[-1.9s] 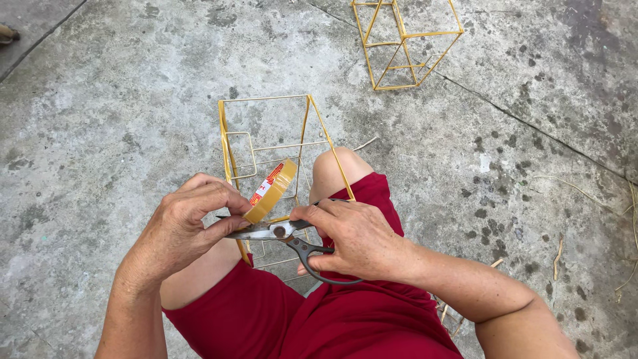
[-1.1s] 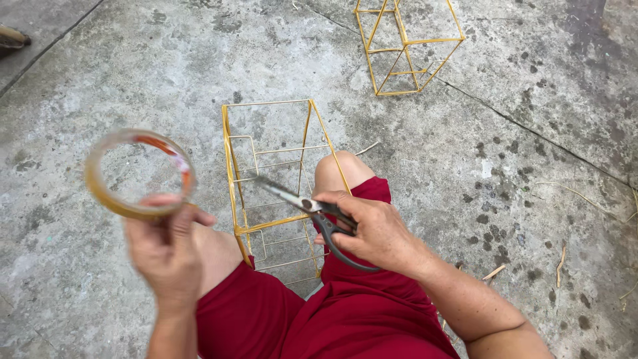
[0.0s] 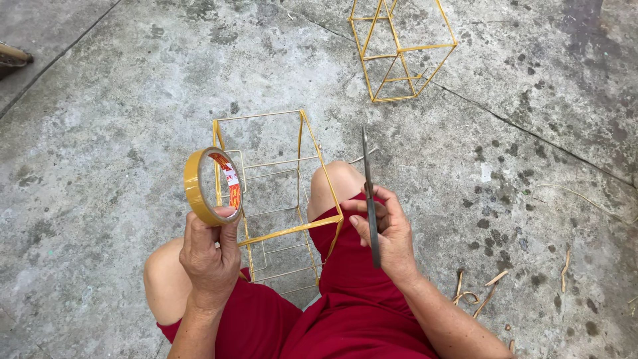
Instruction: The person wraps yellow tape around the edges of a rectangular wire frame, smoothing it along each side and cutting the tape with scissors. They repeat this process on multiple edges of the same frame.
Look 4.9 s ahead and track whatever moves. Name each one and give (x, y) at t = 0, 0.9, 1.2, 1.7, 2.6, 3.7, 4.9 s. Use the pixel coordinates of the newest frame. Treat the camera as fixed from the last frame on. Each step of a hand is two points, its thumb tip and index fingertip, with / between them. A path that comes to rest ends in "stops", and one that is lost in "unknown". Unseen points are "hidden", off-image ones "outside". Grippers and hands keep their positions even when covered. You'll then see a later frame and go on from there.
yellow tape roll: (213, 186) (153, 204) (144, 203) (206, 212) (240, 238) (285, 214) (351, 177)
black-handled scissors: (370, 194) (317, 149) (319, 162) (351, 177) (351, 225) (333, 185) (375, 169)
rectangular wire frame with yellow tape: (276, 194) (263, 186) (253, 190) (257, 187) (280, 203) (269, 204) (266, 205)
left hand: (237, 215)/(228, 210) (176, 226)/(164, 220) (164, 224)/(156, 215) (232, 236)/(225, 228) (269, 261)/(260, 253) (234, 221)/(231, 210) (245, 213)/(238, 208)
right hand: (353, 219)/(365, 190) (309, 162)/(313, 145) (311, 180)/(315, 159) (342, 196)/(338, 177) (348, 240)/(348, 219) (309, 204)/(307, 187) (361, 184)/(363, 158)

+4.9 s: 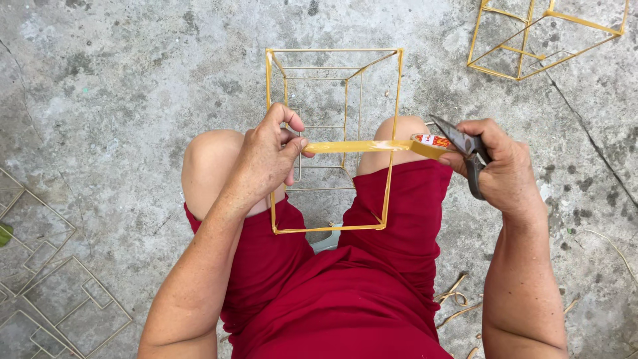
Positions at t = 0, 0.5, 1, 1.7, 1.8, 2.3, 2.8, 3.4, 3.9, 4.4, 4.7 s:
yellow tape roll: (434, 147) (434, 149) (425, 137) (423, 143) (425, 144) (431, 148) (432, 149) (436, 144) (442, 146) (443, 142) outside
black-handled scissors: (467, 150) (465, 151) (431, 162) (433, 171) (431, 172) (439, 175) (477, 181) (420, 226) (421, 217) (402, 200) (426, 185)
left hand: (304, 138)/(298, 129) (304, 139)/(303, 125) (323, 150)/(333, 139) (376, 161)/(382, 144) (375, 160)/(378, 150) (399, 154)/(381, 134) (408, 149)/(406, 153) (406, 133)/(414, 143) (409, 134)/(420, 140) (413, 136)/(425, 138) (418, 62)/(418, 46)
right hand: (441, 159)/(460, 131) (441, 162)/(460, 136) (418, 167)/(434, 148) (413, 168)/(437, 152) (414, 168)/(438, 153) (417, 176)/(445, 159) (439, 188)/(484, 161) (409, 260)/(415, 214) (421, 243)/(405, 210) (394, 207)/(386, 191) (405, 194)/(414, 169)

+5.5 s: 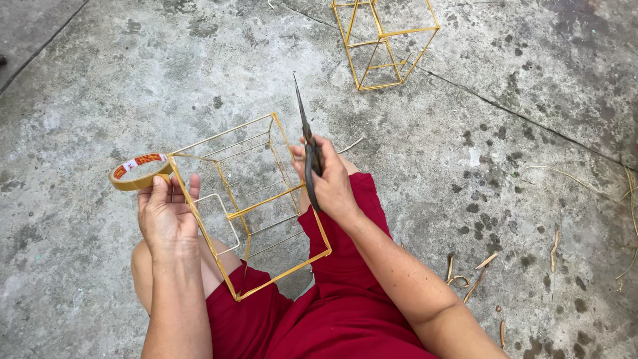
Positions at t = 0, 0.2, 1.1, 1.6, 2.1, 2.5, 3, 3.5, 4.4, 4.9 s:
yellow tape roll: (141, 171) (136, 172) (128, 261) (165, 289) (162, 275) (155, 273) (113, 330) (312, 313) (287, 263) (348, 248)
black-handled scissors: (308, 143) (292, 135) (353, 255) (359, 257) (377, 241) (381, 227) (404, 235) (376, 275) (360, 237) (420, 222)
rectangular wire frame with yellow tape: (251, 202) (250, 203) (215, 158) (229, 181) (234, 168) (236, 166) (244, 162) (244, 162) (232, 162) (248, 159)
left hand: (154, 177)/(150, 172) (152, 179)/(150, 175) (177, 276)/(155, 272) (214, 304)/(193, 299) (199, 296)/(186, 286) (191, 294)/(178, 287) (189, 331)/(171, 331) (269, 341)/(268, 311) (213, 269)/(198, 265) (228, 275)/(222, 264)
right hand: (292, 162)/(300, 137) (281, 152)/(286, 123) (332, 251)/(343, 239) (341, 263)/(345, 248) (354, 255)/(359, 233) (357, 242)/(365, 218) (371, 251)/(375, 224) (358, 311)/(330, 277) (324, 261)/(325, 238) (391, 255)/(382, 213)

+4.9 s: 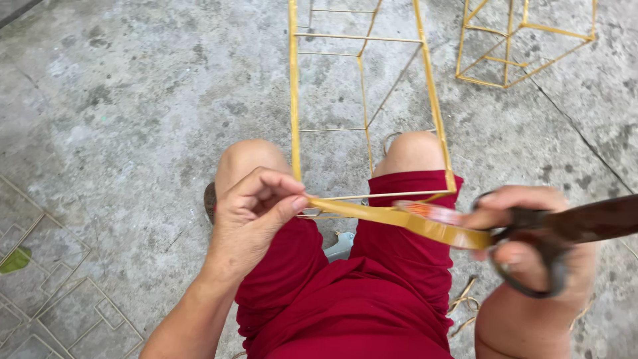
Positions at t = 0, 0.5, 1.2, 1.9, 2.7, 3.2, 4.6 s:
yellow tape roll: (444, 225) (498, 204) (424, 188) (426, 193) (444, 200) (469, 192) (560, 118)
black-handled scissors: (553, 231) (592, 228) (484, 208) (485, 207) (516, 212) (535, 207) (466, 207)
left hand: (302, 202)/(301, 189) (296, 206)/(301, 194) (306, 195)/(300, 188) (427, 200)/(418, 185) (461, 192)/(460, 153) (447, 198)/(453, 189) (519, 140)/(521, 128)
right hand: (502, 251)/(499, 205) (523, 228)/(551, 196) (442, 211)/(450, 188) (448, 211)/(449, 191) (470, 215)/(477, 195) (481, 205)/(508, 177) (437, 218)/(438, 206)

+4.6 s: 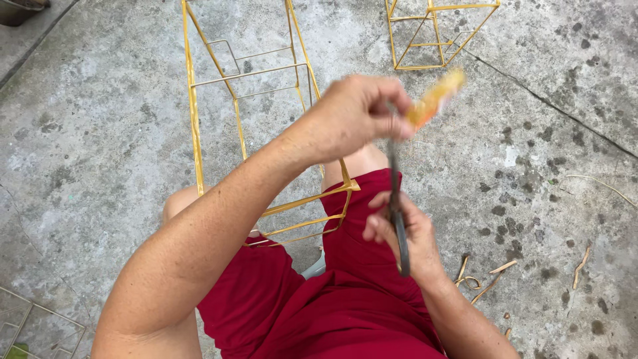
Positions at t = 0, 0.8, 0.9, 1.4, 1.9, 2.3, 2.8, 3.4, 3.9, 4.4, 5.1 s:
yellow tape roll: (435, 100) outside outside outside outside outside (180, 227) (179, 276) (317, 292) (317, 276) (287, 247)
black-handled scissors: (396, 199) (393, 217) (406, 241) (415, 265) (473, 146) outside (384, 217) (374, 209) (395, 249) (379, 257) (349, 238)
rectangular wire frame with yellow tape: (264, 120) (267, 118) (265, 123) (282, 129) (269, 157) (238, 74) (262, 156) (254, 155) (256, 145) (256, 145) (238, 146)
left hand: (407, 129)/(408, 117) outside outside outside outside (12, 192)/(1, 167) (198, 247)/(193, 237) (205, 311)/(189, 297) (289, 325)/(297, 302) (262, 287)/(253, 259) (220, 246)/(201, 240)
right hand: (371, 217)/(372, 205) (357, 211)/(361, 193) (363, 238)/(376, 193) (378, 269)/(385, 216) (424, 156)/(431, 102) outside (349, 219)/(347, 194) (347, 212)/(352, 180) (365, 277)/(350, 230) (353, 286)/(332, 253) (312, 257)/(305, 229)

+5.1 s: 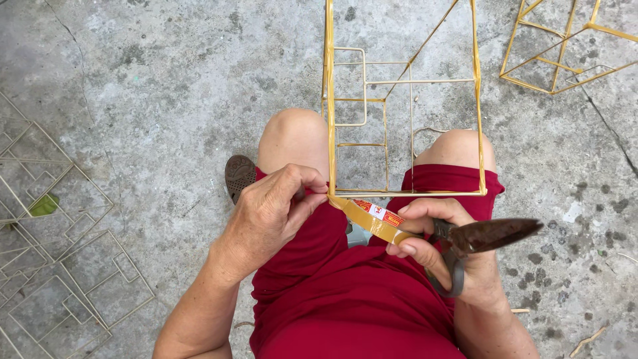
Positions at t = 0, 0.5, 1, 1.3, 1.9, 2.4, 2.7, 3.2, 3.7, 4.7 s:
yellow tape roll: (384, 222) (376, 220) (413, 243) (542, 235) (494, 190) (462, 178) (461, 178) (462, 175) (462, 175) (517, 194)
black-handled scissors: (464, 242) (436, 238) (447, 262) (635, 265) (548, 218) (505, 217) (495, 217) (492, 211) (493, 208) (554, 239)
rectangular wire frame with yellow tape: (399, 100) (398, 108) (400, 108) (402, 108) (408, 105) (394, 103) (389, 104) (435, 107) (403, 107) (403, 105)
left hand: (324, 195)/(315, 183) (306, 209)/(305, 193) (316, 207)/(304, 199) (326, 206)/(321, 197) (338, 214)/(338, 198) (336, 202)/(333, 190) (335, 191)/(334, 178) (398, 214)/(421, 174) (436, 197)/(447, 182) (486, 198)/(490, 194)
right hand: (407, 243)/(412, 213) (396, 240)/(396, 208) (438, 275)/(431, 226) (564, 266)/(571, 219) (506, 215)/(526, 180) (468, 209)/(488, 182) (463, 211)/(483, 182) (460, 208)/(482, 179) (461, 207)/(483, 177) (508, 219)/(564, 198)

